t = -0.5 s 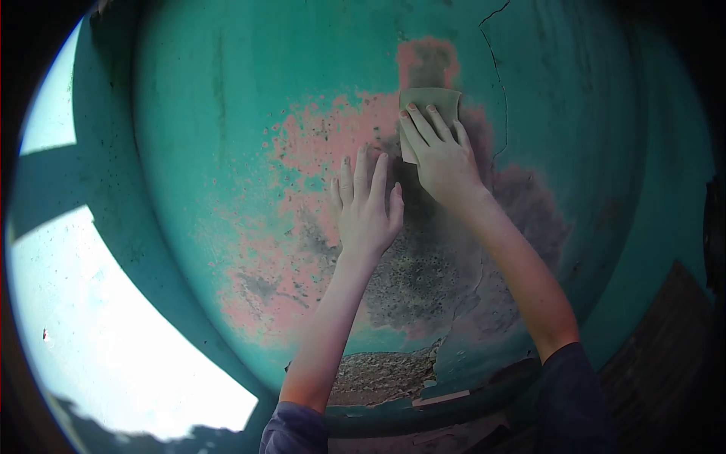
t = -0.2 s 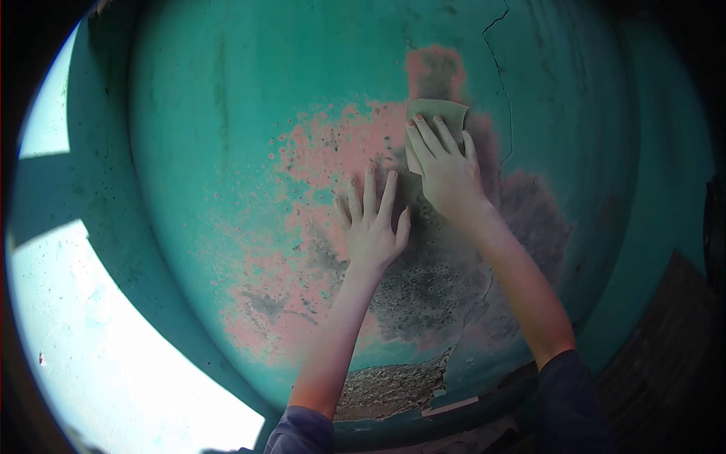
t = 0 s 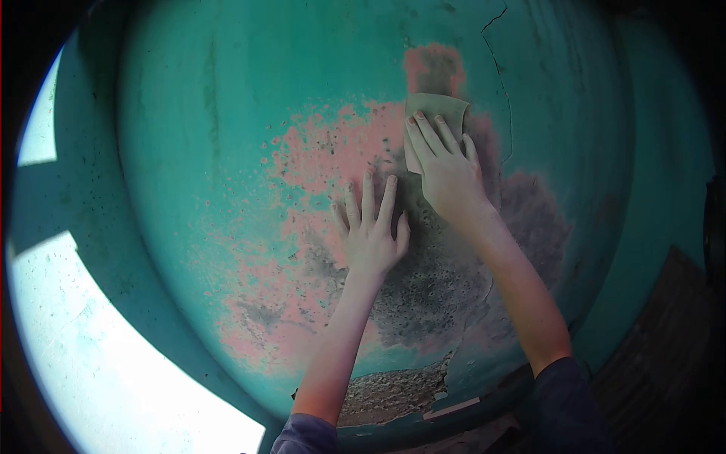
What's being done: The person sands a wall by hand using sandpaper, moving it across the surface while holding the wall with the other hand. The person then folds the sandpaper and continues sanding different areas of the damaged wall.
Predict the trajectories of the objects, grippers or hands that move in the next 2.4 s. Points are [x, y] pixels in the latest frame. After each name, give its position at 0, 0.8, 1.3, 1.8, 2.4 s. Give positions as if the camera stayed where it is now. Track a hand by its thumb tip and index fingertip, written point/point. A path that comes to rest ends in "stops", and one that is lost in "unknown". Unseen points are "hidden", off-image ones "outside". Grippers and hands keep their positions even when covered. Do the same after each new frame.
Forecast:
gray-green sandpaper sheet: [436, 128] [435, 115] [438, 135] [447, 265] [469, 289]
left hand: [402, 217]/[391, 179] [399, 217]/[391, 180] [397, 220]/[391, 184] [395, 222]/[391, 190] [394, 249]/[378, 225]
right hand: [430, 163]/[414, 124] [429, 151]/[415, 110] [433, 167]/[418, 128] [444, 285]/[434, 254] [453, 307]/[458, 277]

